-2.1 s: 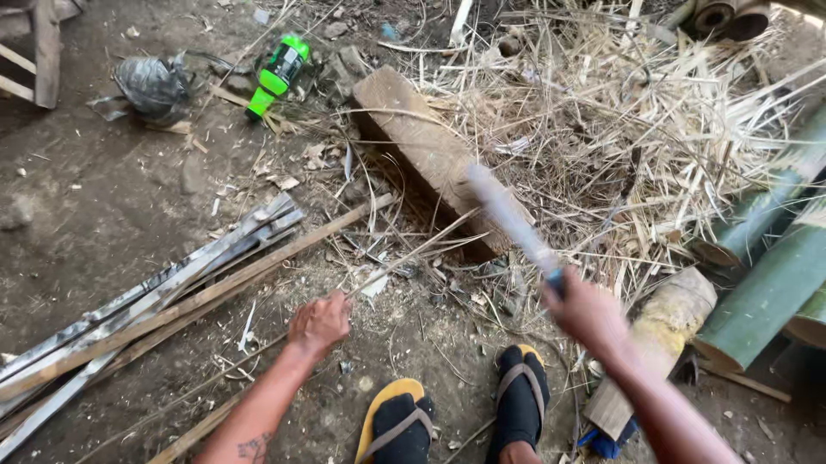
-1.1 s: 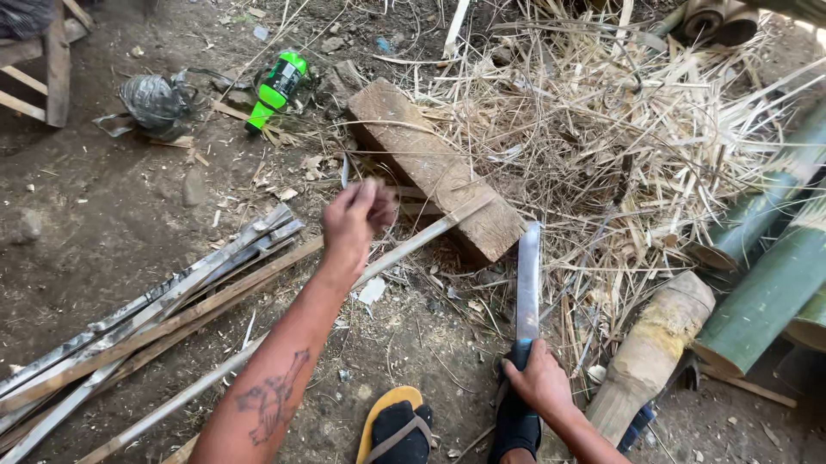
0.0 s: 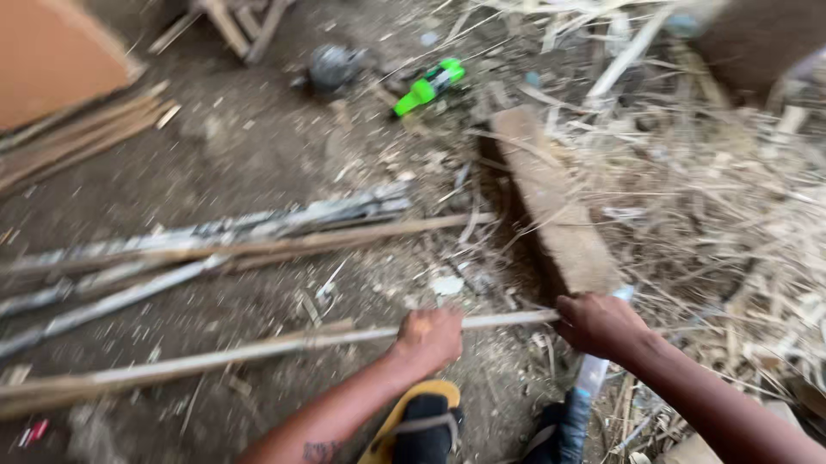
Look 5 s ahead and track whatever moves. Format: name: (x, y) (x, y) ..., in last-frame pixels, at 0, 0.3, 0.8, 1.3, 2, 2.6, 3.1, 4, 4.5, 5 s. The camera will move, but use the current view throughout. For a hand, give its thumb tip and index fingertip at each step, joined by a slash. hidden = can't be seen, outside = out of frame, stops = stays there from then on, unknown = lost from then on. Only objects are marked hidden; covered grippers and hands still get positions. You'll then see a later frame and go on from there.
machete with dark handle: (592, 374) (592, 374) (592, 374) (592, 374) (592, 374) (592, 374) (634, 328) (611, 266) (613, 252) (578, 256)
thin pale bamboo strip: (277, 348) (135, 371) (57, 370) (300, 298) stops
mottled grey bamboo strip: (258, 246) (258, 246) (258, 246) (258, 246) (303, 227) (461, 225) (670, 217) (633, 241) (636, 229) (620, 232)
left hand: (447, 328)/(447, 316) (408, 329)/(411, 317) (320, 311)/(314, 296) (345, 256)/(337, 233) (355, 238)/(360, 224) (394, 248)/(407, 227) (572, 255)/(584, 210) (508, 262)/(491, 263) (477, 263)/(473, 258) (456, 269)/(451, 273)
right hand: (559, 327)/(569, 312) (426, 326)/(442, 319) (423, 312)/(433, 296) (400, 300)/(407, 287) (461, 266)/(470, 253) (561, 336)/(570, 329) (572, 379)/(614, 372) (583, 341)/(606, 348) (595, 328)/(616, 337) (581, 340)/(599, 340)

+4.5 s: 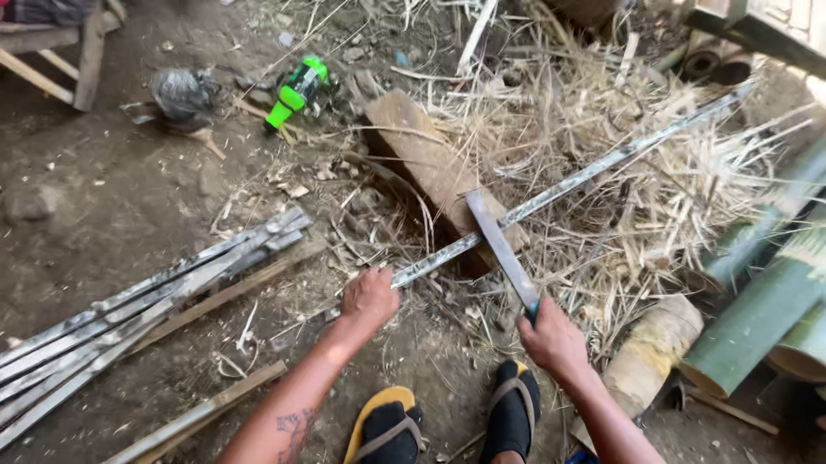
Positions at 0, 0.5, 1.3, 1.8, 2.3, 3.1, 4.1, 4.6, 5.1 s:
machete with dark handle: (505, 255) (471, 274) (442, 293) (450, 291) (453, 290) (517, 235) (530, 221) (463, 270) (508, 228)
mottled grey bamboo strip: (523, 210) (513, 212) (493, 226) (459, 250) (432, 255) (496, 224) (464, 223) (449, 244) (407, 254)
left hand: (392, 281)/(387, 276) (373, 295)/(369, 300) (378, 296)/(368, 307) (382, 298)/(371, 306) (349, 303)/(344, 311) (366, 297)/(359, 307) (307, 306)/(308, 296) (418, 272)/(411, 276) (336, 296)/(341, 299)
right hand: (519, 308)/(539, 308) (510, 325)/(526, 317) (498, 336)/(512, 328) (508, 330)/(523, 316) (516, 321)/(530, 309) (532, 301)/(542, 306) (537, 283)/(552, 282) (514, 315)/(530, 306) (523, 296)/(541, 296)

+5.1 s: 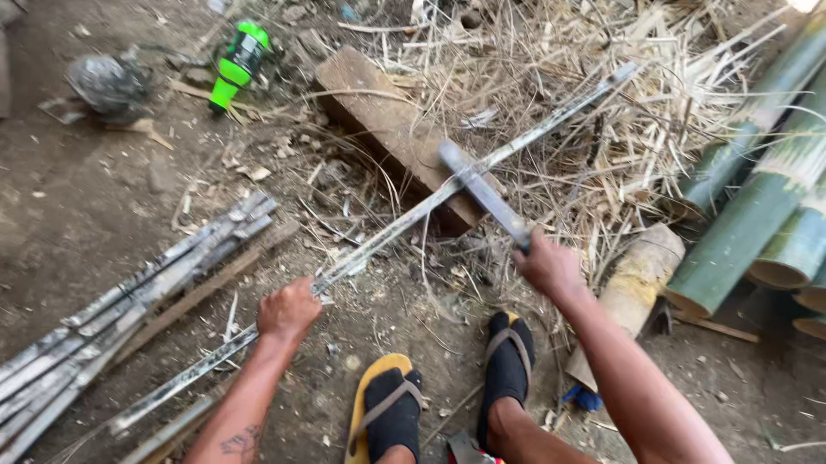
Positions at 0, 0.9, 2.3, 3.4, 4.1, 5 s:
machete with dark handle: (488, 196) (461, 223) (486, 223) (542, 215) (590, 219) (548, 226)
mottled grey bamboo strip: (381, 241) (364, 272) (338, 288) (332, 278) (342, 269) (438, 206)
left hand: (318, 287)/(324, 288) (404, 246)/(393, 257) (341, 277)/(337, 297) (367, 272)/(350, 262) (515, 178)/(485, 162) (373, 273)/(366, 260)
right hand: (510, 263)/(528, 261) (494, 272)/(510, 272) (516, 276)/(527, 263) (534, 268)/(541, 283) (557, 269)/(554, 283) (526, 283)/(536, 288)

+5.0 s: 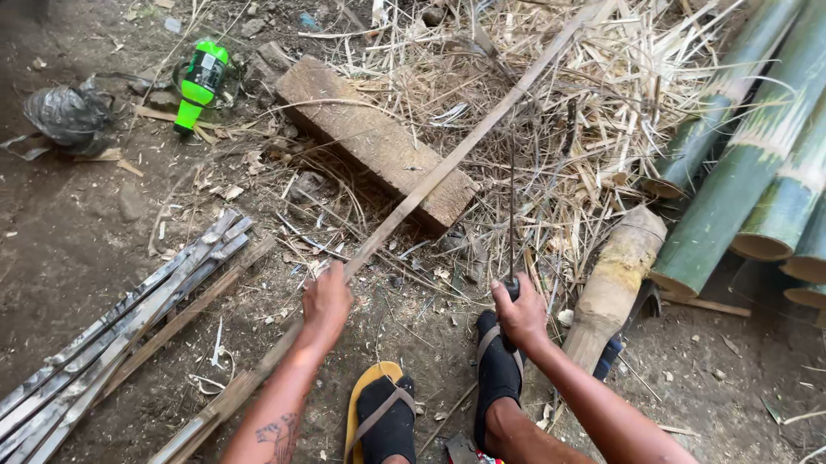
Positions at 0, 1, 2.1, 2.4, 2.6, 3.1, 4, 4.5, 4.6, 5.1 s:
machete with dark handle: (512, 222) (420, 240) (411, 240) (421, 231) (412, 261) (436, 210) (388, 288) (487, 169) (495, 163) (413, 250)
mottled grey bamboo strip: (400, 213) (438, 196) (409, 220) (406, 221) (407, 231) (391, 232) (416, 213) (408, 222) (413, 217) (420, 212)
left hand: (345, 286)/(337, 273) (350, 282)/(350, 291) (365, 286)/(361, 296) (368, 282)/(360, 294) (349, 298)/(343, 316) (311, 321)/(307, 330) (352, 298)/(353, 306) (311, 334)/(306, 354) (309, 335)/(304, 353) (357, 284)/(358, 289)
right hand: (496, 280)/(507, 284) (454, 287)/(479, 294) (446, 296)/(469, 291) (454, 287)/(478, 288) (463, 282)/(486, 279) (476, 249)/(495, 243) (447, 289)/(459, 281) (507, 215)/(527, 227) (514, 207)/(536, 219) (458, 287)/(480, 286)

